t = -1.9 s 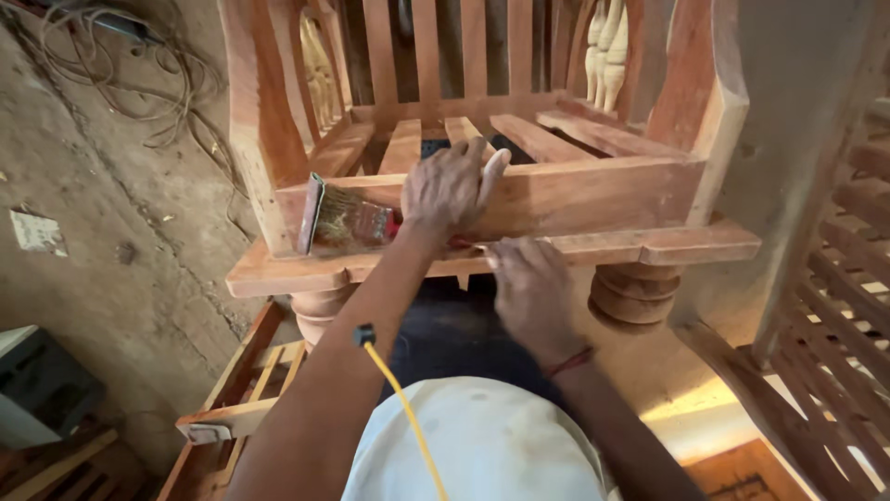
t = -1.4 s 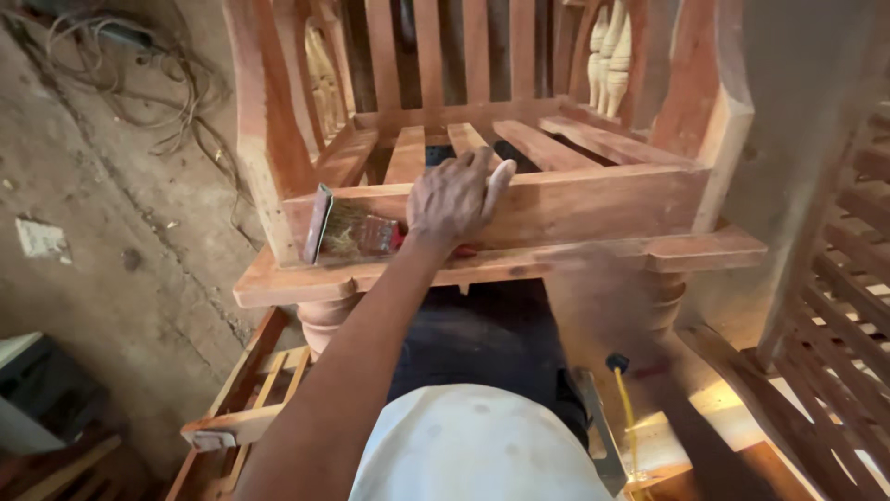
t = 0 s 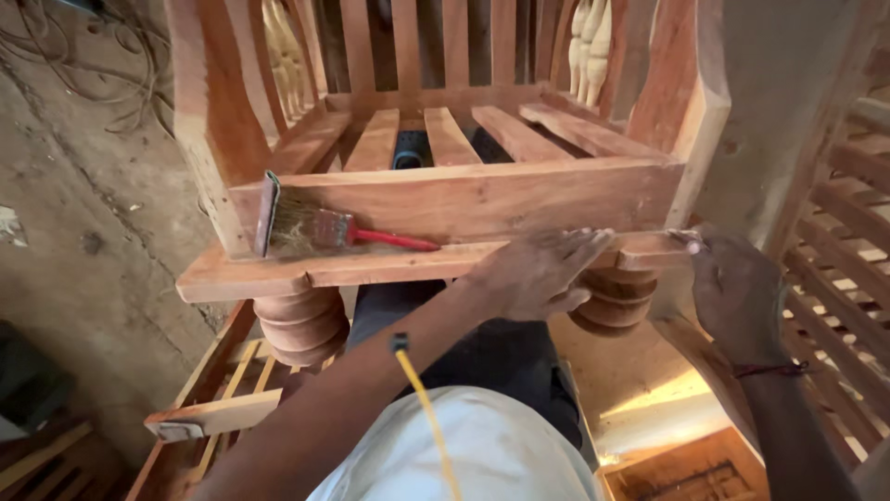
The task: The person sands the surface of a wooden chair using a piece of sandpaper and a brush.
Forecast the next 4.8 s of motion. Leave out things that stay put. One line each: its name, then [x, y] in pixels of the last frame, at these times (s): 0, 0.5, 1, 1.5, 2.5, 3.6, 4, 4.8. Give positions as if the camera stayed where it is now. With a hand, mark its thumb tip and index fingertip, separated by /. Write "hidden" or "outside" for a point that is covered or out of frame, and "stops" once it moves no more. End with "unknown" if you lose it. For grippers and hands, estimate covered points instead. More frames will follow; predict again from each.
folded reddish sandpaper: [688, 238] [689, 241] [691, 232] [618, 243] [645, 230] [784, 246] [738, 246] [709, 230]
left hand: [583, 296]/[604, 228] [524, 296]/[540, 233] [521, 193]/[523, 144] [546, 171]/[518, 153] [533, 158]/[508, 132] [593, 170]/[586, 131] [725, 268]/[725, 218] [670, 245]/[675, 232]
right hand: [700, 248]/[695, 235] [702, 250]/[695, 236] [617, 265]/[608, 257] [635, 251]/[631, 244] [636, 248]/[634, 235] [829, 251]/[803, 227] [807, 244]/[761, 211] [730, 242]/[712, 262]

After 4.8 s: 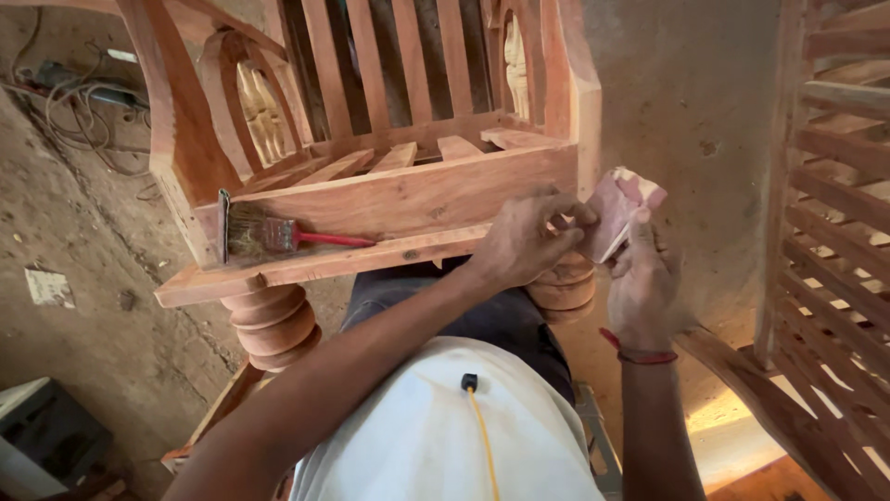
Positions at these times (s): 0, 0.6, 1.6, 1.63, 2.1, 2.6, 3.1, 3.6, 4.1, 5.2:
red-handled paintbrush: [281, 235] [281, 235] [281, 235] [281, 235] [281, 235] [281, 235] [281, 235] [281, 235] [260, 243] [183, 225]
folded reddish sandpaper: [622, 212] [539, 232] [579, 241] [619, 222] [577, 231] [568, 242] [613, 211] [482, 251] [421, 241] [386, 254]
left hand: [580, 227]/[586, 216] [477, 175]/[467, 135] [479, 184]/[468, 139] [479, 184]/[468, 140] [477, 184]/[467, 142] [477, 180]/[466, 136] [484, 184]/[469, 138] [361, 212]/[337, 164] [272, 259]/[240, 235] [192, 231]/[173, 228]
right hand: [642, 220]/[630, 240] [542, 251]/[542, 224] [589, 236]/[575, 225] [601, 234]/[587, 223] [569, 247]/[551, 234] [568, 248]/[546, 234] [563, 238]/[535, 228] [413, 270]/[396, 260] [411, 266]/[390, 255] [397, 278]/[370, 258]

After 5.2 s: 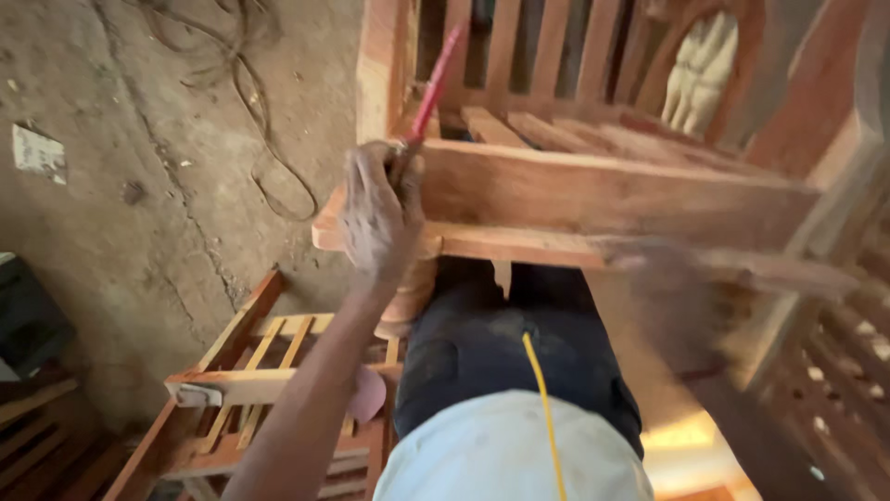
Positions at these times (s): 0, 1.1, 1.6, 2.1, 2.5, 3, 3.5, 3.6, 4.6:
red-handled paintbrush: [406, 150] [415, 126] [409, 123] [409, 129] [405, 130] [394, 146] [393, 140] [399, 143] [401, 144]
folded reddish sandpaper: [633, 256] [741, 221] [750, 227] [693, 263] [664, 252] [650, 261] [634, 244] [449, 235] [527, 242]
left hand: [416, 160]/[393, 150] [427, 142]/[403, 141] [425, 147]/[400, 148] [426, 150]/[402, 152] [418, 147]/[394, 149] [395, 165]/[375, 159] [393, 159]/[373, 152] stops
right hand: [633, 284]/[613, 255] [763, 220]/[760, 187] [750, 224]/[764, 227] [691, 276]/[680, 257] [652, 253]/[639, 250] [579, 259]/[575, 254] [585, 280]/[579, 268] [484, 266]/[478, 255] [522, 258]/[514, 243]

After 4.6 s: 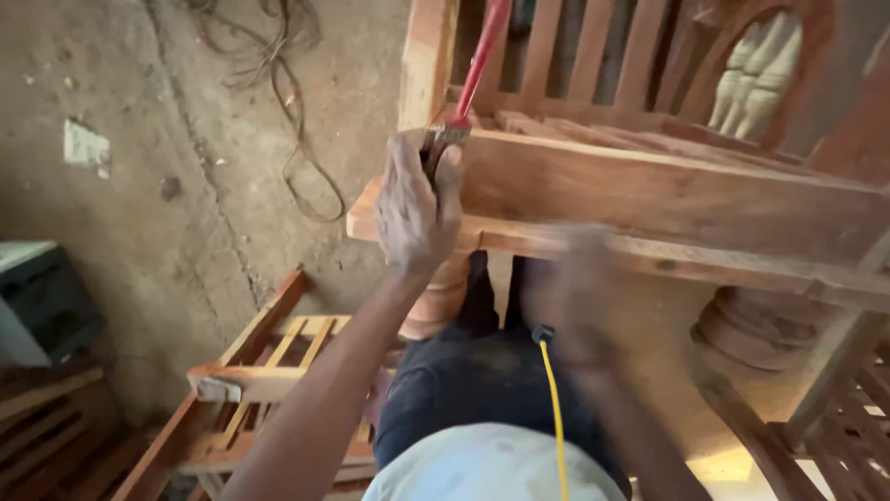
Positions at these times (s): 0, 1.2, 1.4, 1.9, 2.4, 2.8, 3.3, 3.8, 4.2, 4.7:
red-handled paintbrush: [452, 134] [451, 127] [451, 136] [427, 141] [436, 143] [448, 141] [449, 147] [479, 135] [448, 140] [437, 137]
folded reddish sandpaper: [577, 238] [577, 241] [765, 276] [748, 265] [758, 268] [546, 243] [508, 239] [525, 229] [612, 245] [690, 254]
left hand: [451, 149]/[434, 137] [452, 146]/[432, 141] [451, 155]/[431, 145] [426, 158]/[413, 149] [432, 159]/[415, 151] [445, 155]/[429, 150] [448, 163]/[437, 150] [475, 158]/[463, 148] [449, 163]/[406, 134] [434, 153]/[421, 145]
right hand: [571, 255]/[563, 239] [555, 268]/[552, 246] [652, 280]/[656, 257] [723, 277]/[733, 253] [707, 260]/[711, 238] [559, 261]/[561, 234] [503, 269]/[496, 239] [537, 265]/[536, 232] [602, 266]/[606, 245] [665, 288]/[675, 263]

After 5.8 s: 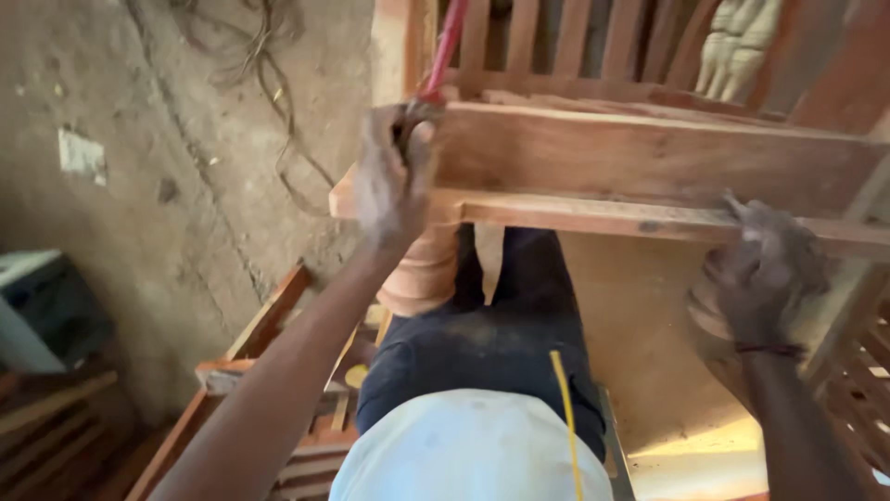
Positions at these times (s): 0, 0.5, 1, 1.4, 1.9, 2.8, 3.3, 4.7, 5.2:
red-handled paintbrush: [426, 110] [421, 108] [425, 99] [437, 88] [578, 123] [594, 115] [603, 108] [324, 95] hidden
folded reddish sandpaper: [754, 218] [699, 209] [594, 200] outside [867, 207] outside [797, 202] [616, 40] [685, 83]
left hand: [423, 130]/[412, 118] [417, 119]/[403, 109] [426, 113]/[415, 104] [436, 107]/[419, 98] [575, 138]/[553, 132] [588, 130]/[586, 118] [598, 125]/[595, 109] [330, 102]/[323, 108] [341, 117]/[327, 125]
right hand: [716, 231]/[712, 208] [686, 213]/[679, 191] [590, 224]/[580, 197] outside [875, 226]/[842, 203] outside [805, 205]/[801, 182] [563, 93]/[545, 36] [642, 133]/[612, 81]

